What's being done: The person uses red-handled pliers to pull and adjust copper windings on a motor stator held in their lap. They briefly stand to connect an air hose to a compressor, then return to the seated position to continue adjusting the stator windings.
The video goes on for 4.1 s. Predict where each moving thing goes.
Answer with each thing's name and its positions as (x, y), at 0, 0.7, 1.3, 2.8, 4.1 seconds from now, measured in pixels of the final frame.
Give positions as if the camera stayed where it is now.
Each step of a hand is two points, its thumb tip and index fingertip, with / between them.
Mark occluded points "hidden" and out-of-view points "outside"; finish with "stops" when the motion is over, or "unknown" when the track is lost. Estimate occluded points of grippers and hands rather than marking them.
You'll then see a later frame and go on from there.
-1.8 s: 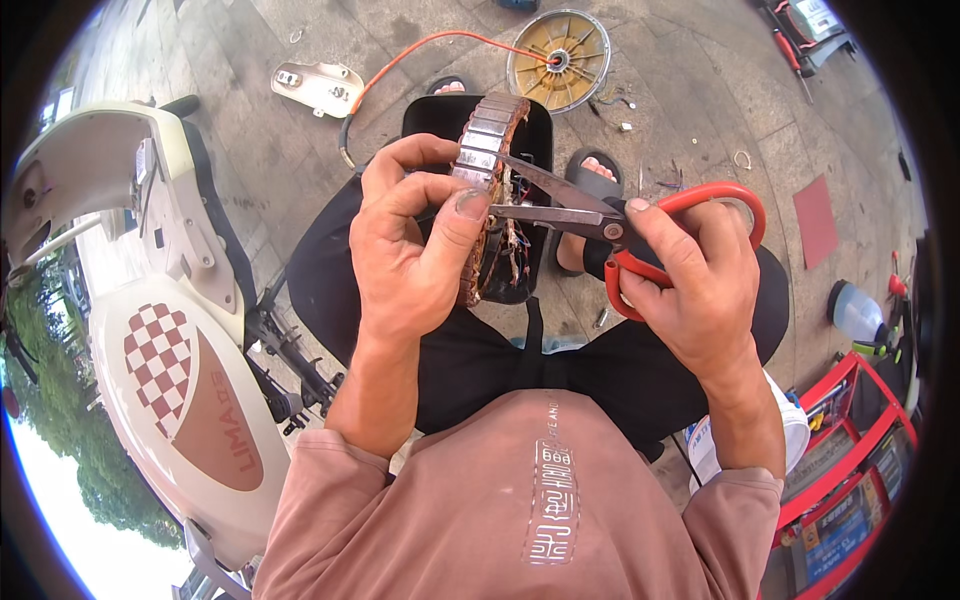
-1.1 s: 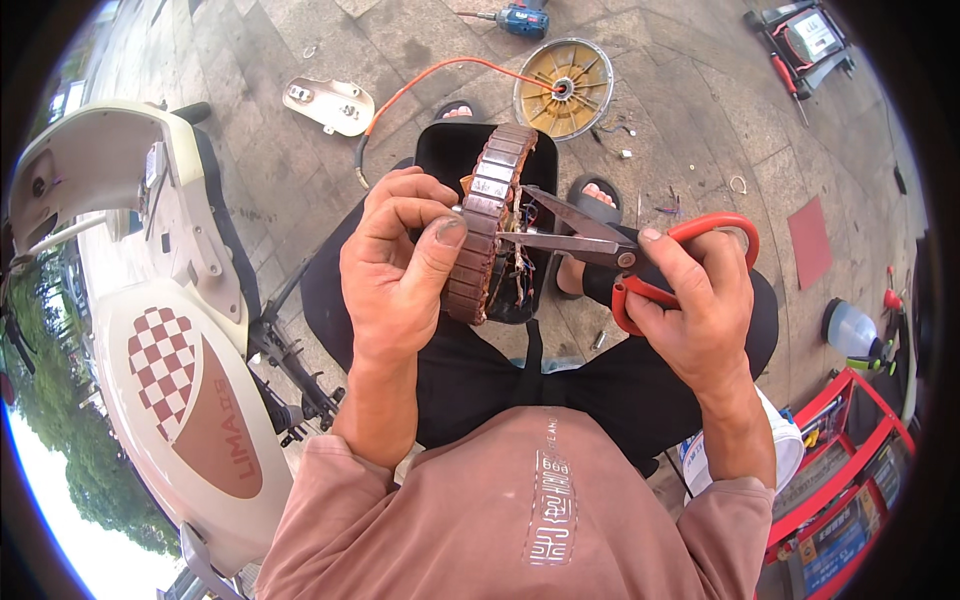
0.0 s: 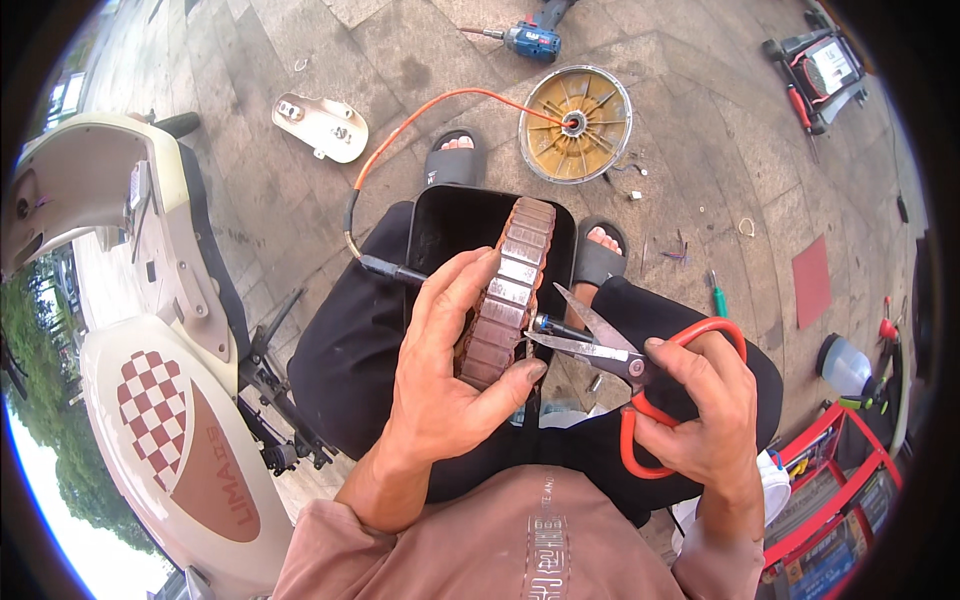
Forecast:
motor stator with axle: (510, 292) (500, 299) (500, 307) stops
red-handled scissors: (642, 371) (641, 400) (616, 395) (608, 467) (603, 454)
left hand: (529, 370)/(488, 257) (510, 380)/(467, 277) (534, 413)/(459, 295) (523, 461)/(450, 337) (531, 447)/(453, 344)
right hand: (647, 397)/(655, 345) (653, 430)/(653, 377) (628, 426)/(633, 376) (627, 515)/(601, 461) (623, 499)/(591, 455)

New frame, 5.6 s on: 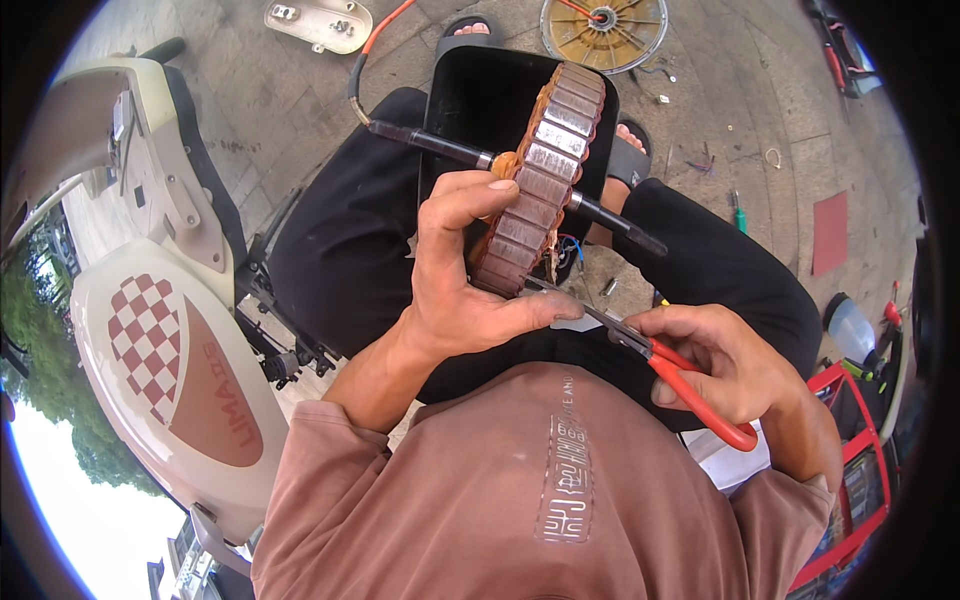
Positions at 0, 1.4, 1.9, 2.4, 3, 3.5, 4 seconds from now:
motor stator with axle: (542, 180) (549, 175) (551, 173) (553, 174) (540, 160) stops
red-handled scissors: (642, 345) (655, 342) (661, 339) (667, 329) (644, 324) (669, 315) (662, 286)
left hand: (569, 325)/(500, 184) (584, 302)/(525, 152) (588, 289)/(528, 138) (587, 295)/(532, 151) (563, 270)/(514, 155) (579, 256)/(522, 138) (574, 238)/(519, 133)
right hand: (653, 401)/(622, 336) (658, 379)/(622, 302) (666, 374)/(629, 299) (665, 376)/(630, 290) (651, 371)/(610, 282) (706, 363)/(657, 286) (651, 315)/(645, 283)

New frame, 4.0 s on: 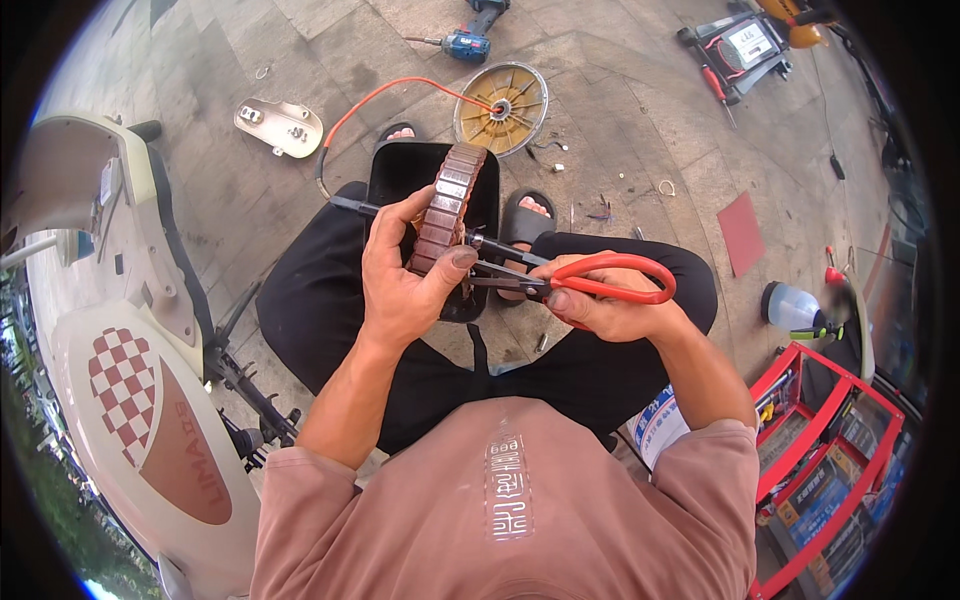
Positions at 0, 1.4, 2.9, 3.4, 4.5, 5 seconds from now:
red-handled scissors: (552, 282) (557, 287) (527, 269) (528, 276) (524, 284) (528, 275)
left hand: (474, 256)/(430, 196) (424, 224)/(430, 192) (429, 205)/(442, 181) (430, 207)/(438, 183) stops
right hand: (546, 302)/(542, 288) (543, 305)/(536, 281) (533, 273)/(492, 241) (536, 277)/(489, 245) (524, 286)/(485, 255) (528, 279)/(492, 255)

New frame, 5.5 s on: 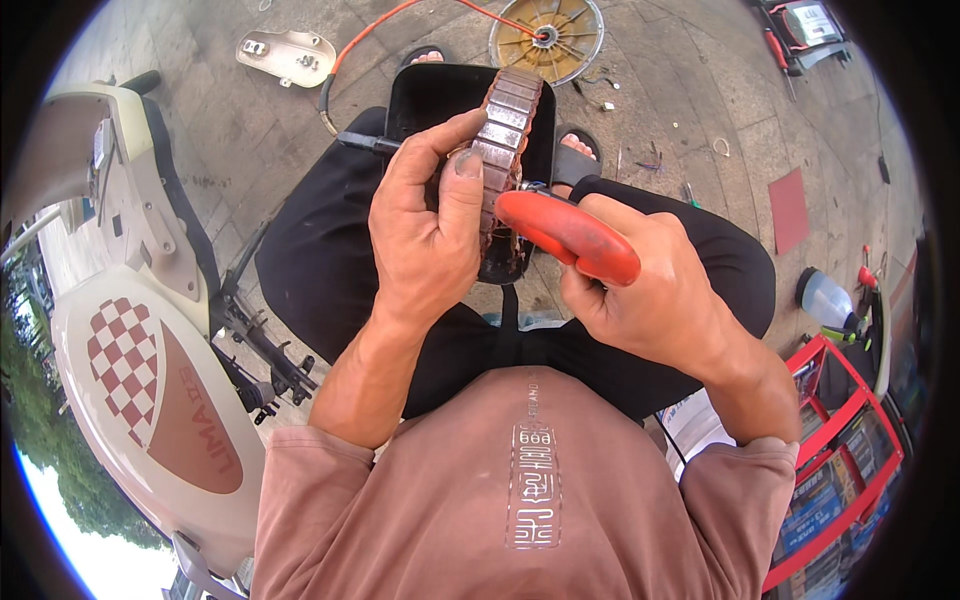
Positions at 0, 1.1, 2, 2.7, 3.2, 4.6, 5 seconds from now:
left hand: (471, 154)/(481, 121) (469, 163)/(474, 120) (468, 160)/(468, 117) (462, 166)/(466, 125) (457, 169)/(458, 128) (452, 174)/(453, 131) (458, 169)/(457, 124)
right hand: (583, 257)/(539, 212) (571, 259)/(540, 222) (566, 262)/(544, 230) (572, 252)/(541, 231) (560, 256)/(538, 225) (568, 256)/(544, 233) (551, 269)/(522, 227)

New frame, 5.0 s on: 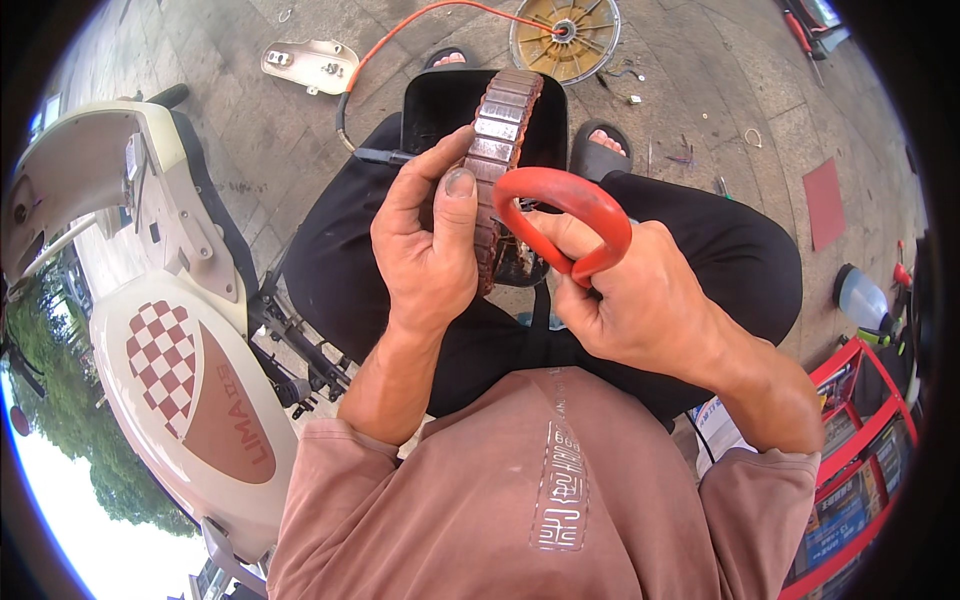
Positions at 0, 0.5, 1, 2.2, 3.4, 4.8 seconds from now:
motor stator with axle: (494, 165) (494, 163) (489, 169) (488, 162) (490, 164) (505, 203)
red-handled scissors: (578, 270) (582, 247) (590, 259) (575, 262) (572, 259) hidden
left hand: (465, 178)/(463, 132) (464, 178)/(467, 135) (458, 184)/(458, 141) (461, 181)/(457, 138) (460, 175)/(461, 136) (325, 123)/(335, 84)
right hand: (564, 274)/(531, 233) (581, 259)/(557, 239) (592, 268)/(566, 252) (563, 270)/(546, 249) (566, 264)/(539, 241) unknown

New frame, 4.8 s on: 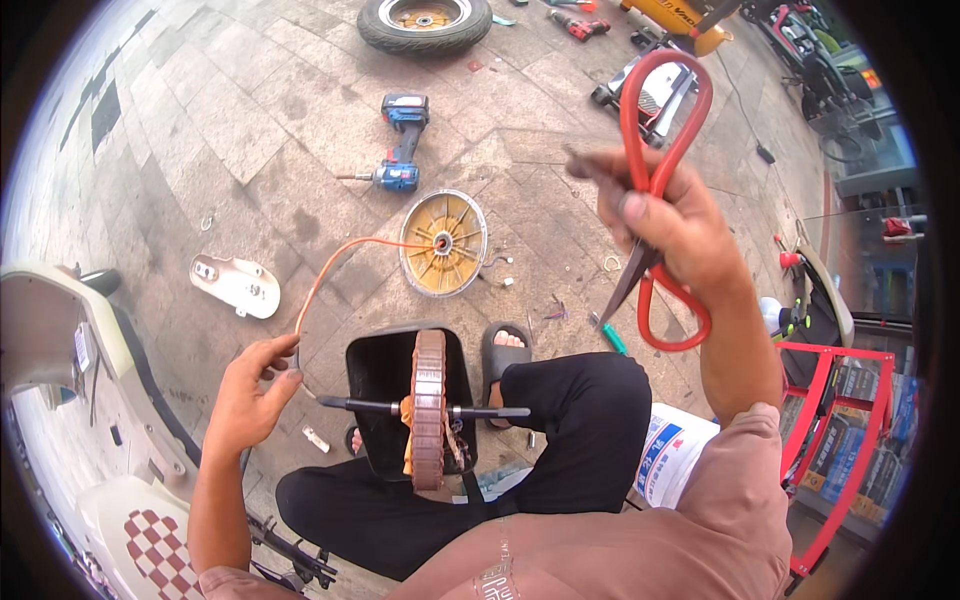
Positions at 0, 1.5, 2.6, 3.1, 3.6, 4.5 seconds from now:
red-handled scissors: (648, 225) (894, 297) (776, 173) (769, 166) (772, 178) (722, 146)
left hand: (292, 381)/(291, 345) (816, 136)/(795, 135) (751, 144)/(741, 145) (753, 152)/(748, 153) (739, 132)/(732, 134) (704, 101)/(693, 102)
right hand: (633, 211)/(590, 164) (884, 296)/(880, 295) (772, 162)/(772, 169) (764, 159)/(761, 165) (767, 171)/(766, 177) (724, 138)/(721, 141)

